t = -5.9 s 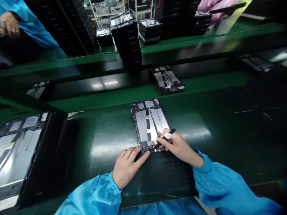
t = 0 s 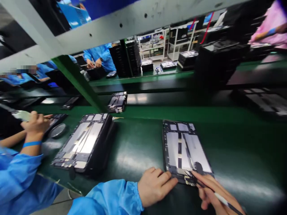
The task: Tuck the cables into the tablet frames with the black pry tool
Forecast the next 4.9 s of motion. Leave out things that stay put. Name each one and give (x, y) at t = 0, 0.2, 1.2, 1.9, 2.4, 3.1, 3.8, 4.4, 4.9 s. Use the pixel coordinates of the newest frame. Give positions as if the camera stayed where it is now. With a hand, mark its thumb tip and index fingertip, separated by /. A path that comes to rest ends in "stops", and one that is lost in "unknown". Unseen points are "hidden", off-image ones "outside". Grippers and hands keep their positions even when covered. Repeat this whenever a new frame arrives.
black pry tool with white band: (218, 196) (215, 197) (203, 201) (210, 195) (210, 170) (190, 159) (189, 160) (205, 169) (205, 168)
open black tablet frame: (185, 150) (186, 151) (185, 150) (185, 150) (185, 150) (184, 147) (185, 146) (189, 147) (193, 147)
left hand: (171, 184)/(177, 179) (170, 184)/(177, 179) (168, 182)/(174, 179) (182, 208)/(193, 209) (174, 192)/(182, 192) (168, 182)/(172, 180) (167, 182)/(175, 180) (167, 180)/(175, 178) (167, 180)/(178, 177)
right hand: (201, 186)/(191, 175) (197, 186)/(192, 182) (188, 190)/(182, 186) (197, 195)/(200, 199) (193, 171)/(197, 177) (176, 164)/(182, 167) (176, 163)/(181, 166) (191, 168)/(193, 174) (191, 166)/(193, 173)

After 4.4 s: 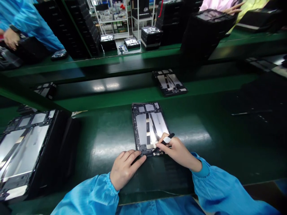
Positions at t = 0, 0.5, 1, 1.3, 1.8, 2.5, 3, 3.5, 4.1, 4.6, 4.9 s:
black pry tool with white band: (166, 140) (165, 140) (168, 139) (173, 129) (174, 99) (174, 121) (176, 154) (158, 154) (156, 154) (172, 156) (167, 157)
open black tablet frame: (150, 128) (152, 127) (152, 126) (147, 127) (115, 82) (106, 84) stops
open black tablet frame: (169, 82) (169, 82) (169, 82) (169, 82) (169, 82) (159, 108) (161, 133) (157, 128) (154, 127) (151, 126) (151, 127)
left hand: (138, 161)/(145, 156) (138, 161)/(147, 155) (140, 160)/(149, 154) (145, 160)/(147, 152) (117, 100)/(120, 94) (139, 126)/(138, 115) (142, 153)/(143, 143) (146, 155)/(145, 156) (138, 160)/(145, 154) stops
right hand: (156, 143)/(158, 147) (156, 142)/(158, 147) (159, 140)/(161, 145) (164, 125)/(162, 128) (171, 96)/(169, 92) (167, 124)/(169, 111) (165, 150)/(162, 143) (152, 151)/(146, 148) (152, 151)/(144, 146) (162, 153)/(154, 148) (156, 155)/(156, 155)

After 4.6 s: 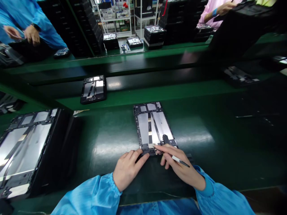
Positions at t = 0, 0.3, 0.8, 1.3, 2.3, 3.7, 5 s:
black pry tool with white band: (175, 158) (169, 159) (174, 157) (167, 160) (178, 144) (166, 137) (169, 140)
left hand: (140, 160)/(147, 154) (141, 160)/(147, 153) (138, 160)/(146, 156) (139, 160)/(146, 156) (150, 174)/(156, 171) (140, 161)/(147, 155) (143, 159)/(152, 152)
right hand: (164, 155)/(156, 149) (157, 156)/(158, 156) (162, 155)/(159, 153) (157, 159)/(154, 158) (165, 147)/(168, 151) (155, 140)/(158, 144) (159, 141)/(163, 147)

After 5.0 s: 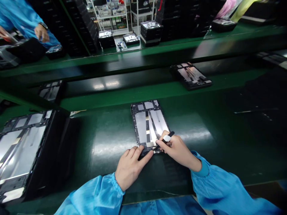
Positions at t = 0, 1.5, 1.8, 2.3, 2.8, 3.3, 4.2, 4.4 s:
black pry tool with white band: (166, 139) (192, 87) (191, 95) (181, 142) (209, 137) (170, 147) (161, 154) (160, 155)
open black tablet frame: (150, 126) (109, 82) stops
open black tablet frame: (191, 75) (178, 77) (175, 90) (156, 136) (156, 131) (156, 130) (156, 126) (156, 126)
left hand: (141, 158)/(150, 152) (168, 96)/(169, 86) (160, 98)/(155, 93) (139, 158)/(137, 142) (143, 156)/(140, 139) (145, 150)/(146, 152) (149, 156)/(148, 156) (145, 157)/(148, 155)
right hand: (156, 140)/(161, 146) (191, 84)/(193, 81) (186, 94)/(188, 91) (172, 151)/(171, 138) (204, 134)/(196, 132) (160, 144)/(154, 142) (153, 151)/(151, 151) (152, 151)/(150, 152)

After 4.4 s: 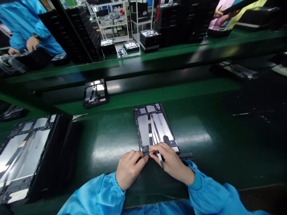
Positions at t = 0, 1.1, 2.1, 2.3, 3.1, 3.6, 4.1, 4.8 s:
black pry tool with white band: (160, 157) (176, 149) (173, 157) (177, 155) (169, 161) (176, 161) (170, 168) (157, 134)
left hand: (145, 160)/(148, 157) (141, 163)/(148, 156) (141, 162)/(149, 156) (141, 162)/(149, 156) (143, 167)/(150, 162) (151, 188)/(155, 179) (154, 191)/(162, 188) (141, 160)/(146, 156)
right hand: (152, 153)/(149, 154) (163, 147)/(160, 150) (161, 154)/(158, 155) (165, 152)/(163, 154) (158, 159)/(155, 158) (165, 164)/(164, 166) (160, 171)/(164, 175) (147, 140)/(152, 140)

